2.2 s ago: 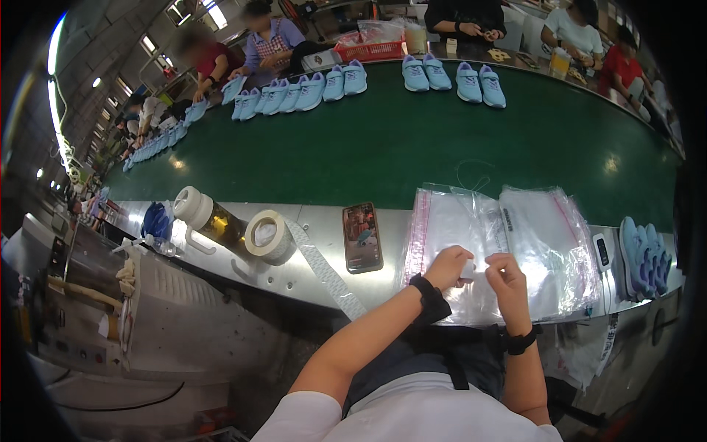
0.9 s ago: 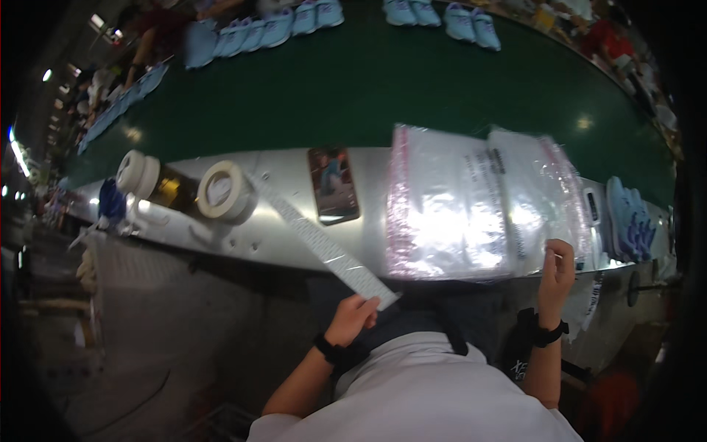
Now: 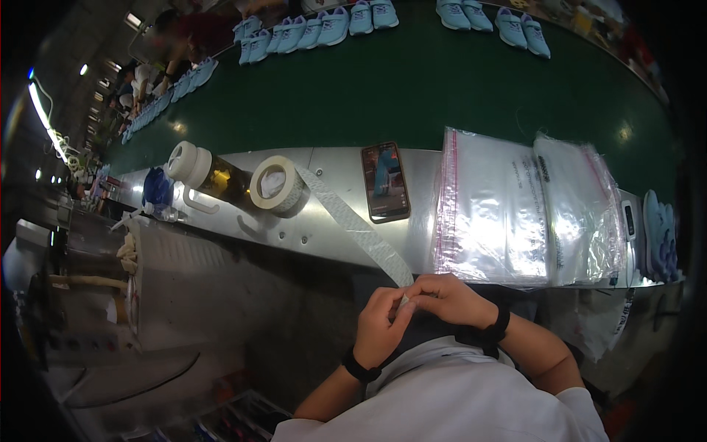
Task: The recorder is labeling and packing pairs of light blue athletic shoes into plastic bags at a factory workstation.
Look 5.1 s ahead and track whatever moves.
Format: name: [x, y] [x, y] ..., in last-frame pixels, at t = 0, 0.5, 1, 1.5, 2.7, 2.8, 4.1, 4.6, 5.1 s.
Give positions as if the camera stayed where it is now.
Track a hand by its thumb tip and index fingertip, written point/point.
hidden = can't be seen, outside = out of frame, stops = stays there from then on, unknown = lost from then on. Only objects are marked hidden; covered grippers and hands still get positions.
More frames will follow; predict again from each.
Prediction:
clear plastic bag with pink seal: [492, 208] [492, 208] [492, 208] [492, 208] [496, 204] [496, 206] [581, 210] stops
small white sticker label: hidden [393, 286] hidden hidden [485, 220] [486, 220] hidden hidden hidden
left hand: [412, 303]/[408, 291] [383, 281]/[388, 279] [463, 296]/[455, 258] [460, 297]/[453, 258] [480, 202]/[489, 209] [487, 204]/[493, 209] [417, 295]/[422, 299] [350, 255]/[362, 253] [279, 225]/[283, 218]
right hand: [413, 303]/[410, 301] [423, 295]/[432, 295] [464, 241]/[482, 221] [468, 229]/[482, 221] [518, 214]/[517, 221] [517, 215]/[517, 220] [519, 276]/[515, 268] [449, 299]/[450, 301] [487, 328]/[488, 326]

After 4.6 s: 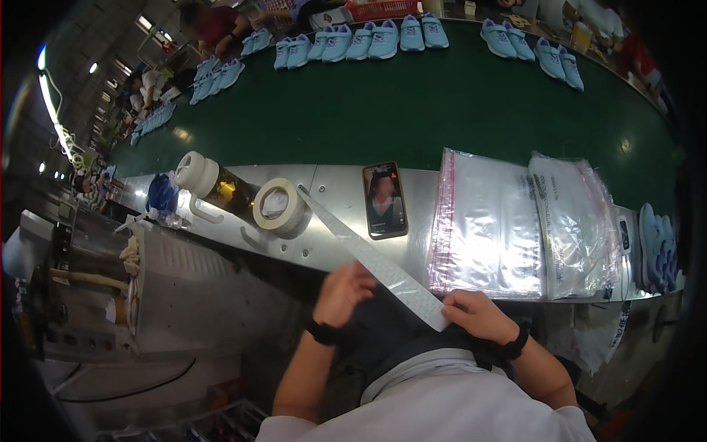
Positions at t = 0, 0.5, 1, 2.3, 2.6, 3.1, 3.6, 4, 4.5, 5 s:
clear plastic bag with pink seal: [487, 227] [487, 227] [487, 227] [487, 227] [487, 227] [487, 227] [487, 227] [488, 219] [488, 217] [573, 225]
small white sticker label: hidden hidden hidden hidden [429, 310] [431, 285] [459, 266] [478, 251] [497, 234] hidden
left hand: [351, 267]/[362, 266] [283, 236]/[287, 229] [426, 320]/[429, 300] [420, 318]/[428, 313] [422, 315]/[430, 310] [422, 291]/[429, 271] [454, 303]/[453, 267] [474, 206]/[490, 214] [496, 222]/[508, 228] [380, 306]/[397, 304]
right hand: [445, 312]/[446, 314] [482, 340]/[483, 338] [445, 317]/[444, 315] [431, 315]/[442, 318] [431, 310]/[445, 315] [456, 288]/[469, 276] [483, 247]/[491, 245] [506, 248]/[506, 251] [493, 272]/[504, 241] [587, 239]/[575, 239]

